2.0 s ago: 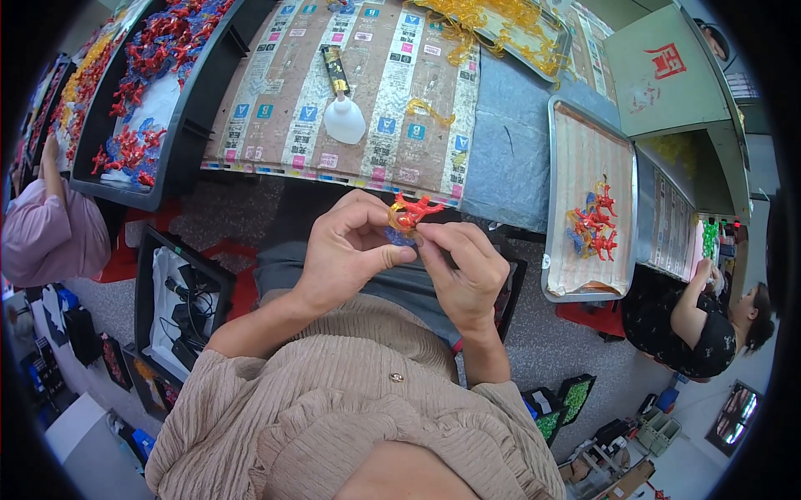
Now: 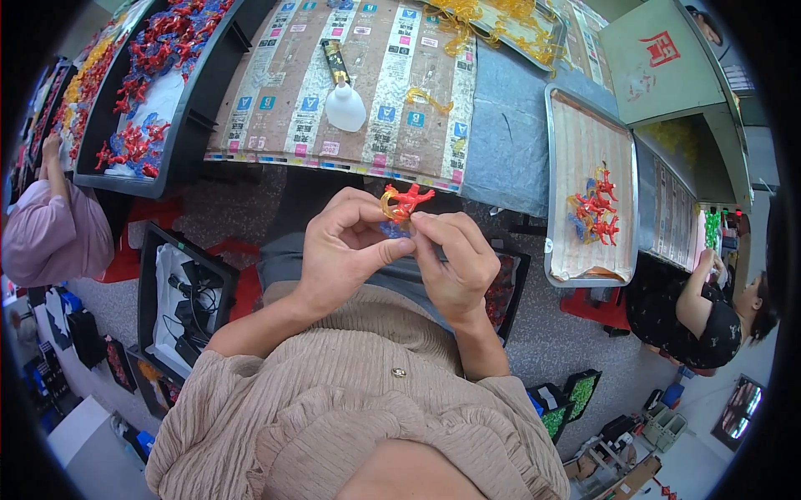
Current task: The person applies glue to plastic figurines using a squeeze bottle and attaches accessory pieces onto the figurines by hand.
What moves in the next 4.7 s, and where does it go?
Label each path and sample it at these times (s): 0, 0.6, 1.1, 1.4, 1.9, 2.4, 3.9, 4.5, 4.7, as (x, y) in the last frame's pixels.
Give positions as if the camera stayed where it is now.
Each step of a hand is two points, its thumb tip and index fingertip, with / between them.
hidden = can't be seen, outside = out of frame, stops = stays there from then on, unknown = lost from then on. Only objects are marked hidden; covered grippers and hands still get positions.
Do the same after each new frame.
red figurine with blue base and yellow ribbon: (402, 207) (400, 211) (410, 206) (420, 204) (424, 204) (424, 201) (434, 199) stops
left hand: (407, 243)/(396, 219) (400, 232)/(399, 214) (400, 229)/(397, 197) (405, 229)/(411, 196) (406, 233)/(403, 222) (405, 229)/(406, 217) (414, 220)/(408, 214) stops
right hand: (416, 227)/(420, 217) (407, 233)/(413, 226) (400, 232)/(417, 220) (412, 227)/(426, 225) (415, 228)/(429, 228) (422, 219)/(432, 232) (431, 212)/(440, 228) stops

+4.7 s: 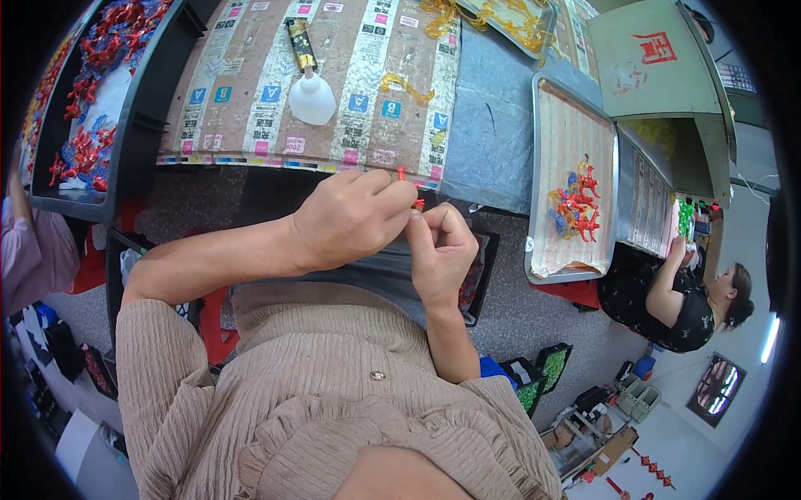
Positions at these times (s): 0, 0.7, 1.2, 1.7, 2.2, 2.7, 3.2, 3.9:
red figurine with blue base and yellow ribbon: (414, 197) (413, 198) (402, 194) (411, 214) (412, 226) stops
left hand: (392, 223)/(387, 215) (388, 224)/(387, 216) (377, 219)/(381, 206) (386, 239)/(400, 212) (388, 250)/(402, 227) (393, 250)/(407, 228) stops
right hand: (410, 212)/(421, 231) (409, 212)/(420, 230) (398, 214)/(406, 216) (400, 250)/(380, 193) (404, 265)/(379, 211) (412, 268)/(383, 218) stops

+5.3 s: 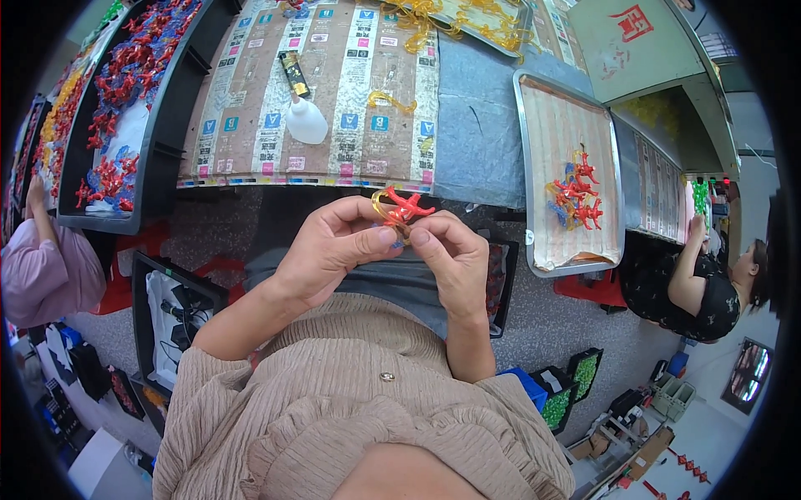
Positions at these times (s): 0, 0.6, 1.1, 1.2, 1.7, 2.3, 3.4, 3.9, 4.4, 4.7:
red figurine with blue base and yellow ribbon: (402, 214) (414, 215) (419, 216) (419, 216) (417, 218) (450, 215) (567, 223) stops
red figurine with blue base: hidden hidden hidden hidden hidden hidden hidden (101, 139) (162, 191) (270, 172)
white glue squeeze bottle: (305, 121) (305, 121) (305, 121) (305, 121) (305, 121) (305, 121) (305, 121) (305, 121) (305, 121) (348, 133)
left hand: (390, 230)/(395, 215) (384, 208)/(407, 216) (394, 223)/(410, 215) (400, 228)/(412, 214) (404, 241)/(413, 218) (399, 246)/(406, 211) (120, 162)/(126, 139) (104, 147)/(100, 134) (158, 209)/(170, 174) (263, 188)/(272, 166)
right hand: (413, 235)/(410, 229) (429, 229)/(420, 232) (430, 242)/(431, 230) (429, 242)/(430, 229) (422, 245)/(429, 231) (459, 240)/(467, 229) (519, 233)/(526, 227) (428, 212)/(431, 200) (312, 140)/(327, 95) (330, 149)/(346, 110)

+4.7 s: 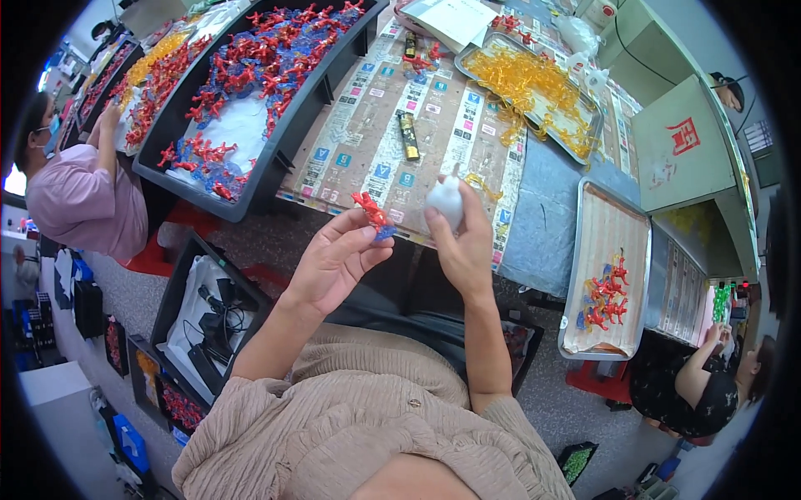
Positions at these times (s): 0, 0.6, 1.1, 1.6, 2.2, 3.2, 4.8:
red figurine with blue base: (374, 216) (402, 207) (421, 213) (434, 214) (442, 225) (437, 229) (443, 235)
white glue squeeze bottle: (444, 204) (488, 256) (496, 261) (521, 277) (518, 283) (512, 281) (509, 279)
left hand: (366, 228)/(377, 212) (408, 220)/(420, 198) (427, 236)/(429, 200) (421, 225)/(434, 201) (428, 235)/(439, 217) (432, 256)/(436, 218) (433, 256)/(437, 230)
right hand: (425, 212)/(445, 183) (464, 270)/(485, 229) (469, 276)/(499, 233) (490, 284)/(527, 269) (493, 289)/(524, 273) (484, 287)/(518, 272) (480, 286)/(515, 271)

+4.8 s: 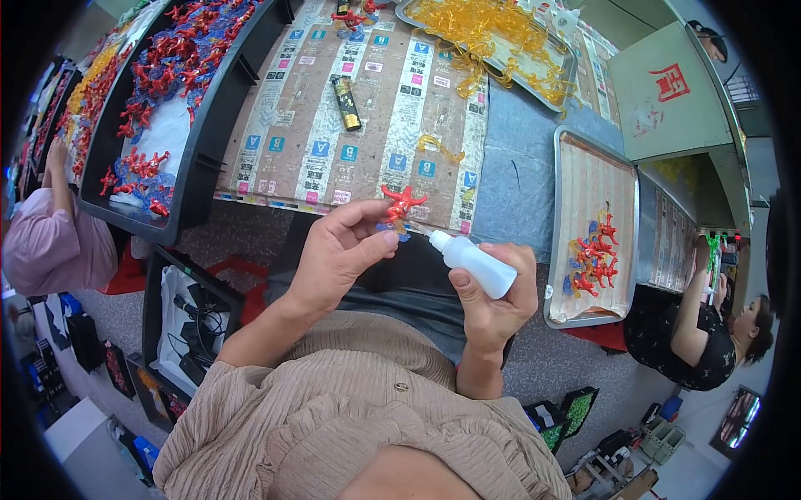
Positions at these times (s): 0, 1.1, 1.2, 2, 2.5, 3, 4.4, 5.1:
red figurine with blue base: (399, 211) (394, 213) (394, 213) (349, 208) (341, 218) (374, 213) (410, 241) (410, 245)
white glue squeeze bottle: (478, 264) (475, 265) (472, 263) (417, 176) (377, 152) stops
translucent yellow ribbon accessory: (441, 146) (441, 146) (441, 146) (441, 146) (429, 143) (462, 192) (407, 237) (398, 245)
left hand: (390, 238)/(392, 206) (387, 245)/(388, 207) (384, 244)/(388, 207) (340, 229)/(346, 197) (315, 234)/(336, 202) (352, 234)/(371, 203) (399, 267)/(407, 232) (399, 267)/(409, 239)
right hand: (446, 271)/(487, 249) (443, 271)/(485, 252) (441, 270)/(483, 250) (406, 187)/(429, 165) (438, 167)/(441, 143) (457, 202)/(453, 194) (425, 263)/(425, 243) (424, 267)/(424, 249)

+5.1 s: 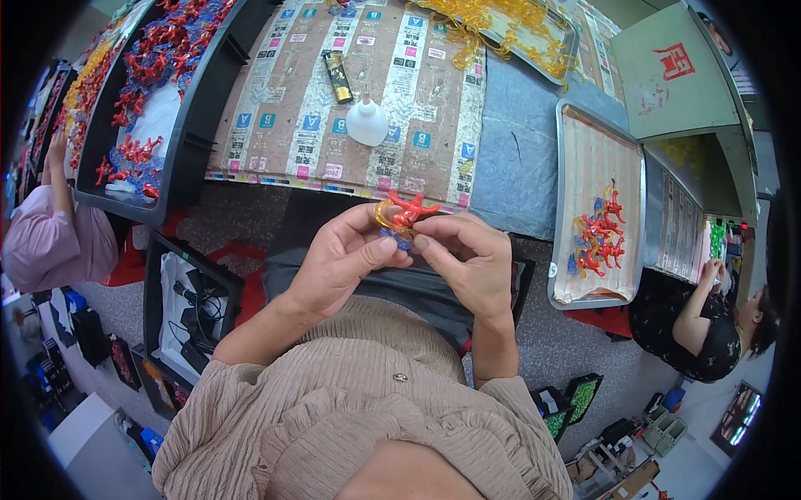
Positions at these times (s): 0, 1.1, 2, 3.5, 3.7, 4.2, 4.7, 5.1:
red figurine with blue base: (404, 219) (405, 232) (405, 237) (404, 239) (403, 242) (397, 237) (407, 232) (407, 231)
translucent yellow ribbon accessory: (392, 219) (390, 231) (389, 240) (385, 242) (385, 244) (386, 241) (410, 243) (412, 236)
left hand: (392, 241)/(403, 213) (395, 258)/(406, 227) (401, 266)/(408, 239) (397, 261)/(406, 242) (397, 263)/(402, 246) (392, 255)/(389, 235) (397, 259)/(401, 230) (398, 254)/(390, 245)
right hand: (420, 241)/(419, 223) (413, 247)/(422, 241) (409, 254)/(422, 242) (404, 257)/(418, 253) (402, 259)/(416, 256) (403, 259)/(412, 251) (401, 252)/(411, 251) (414, 242)/(422, 250)

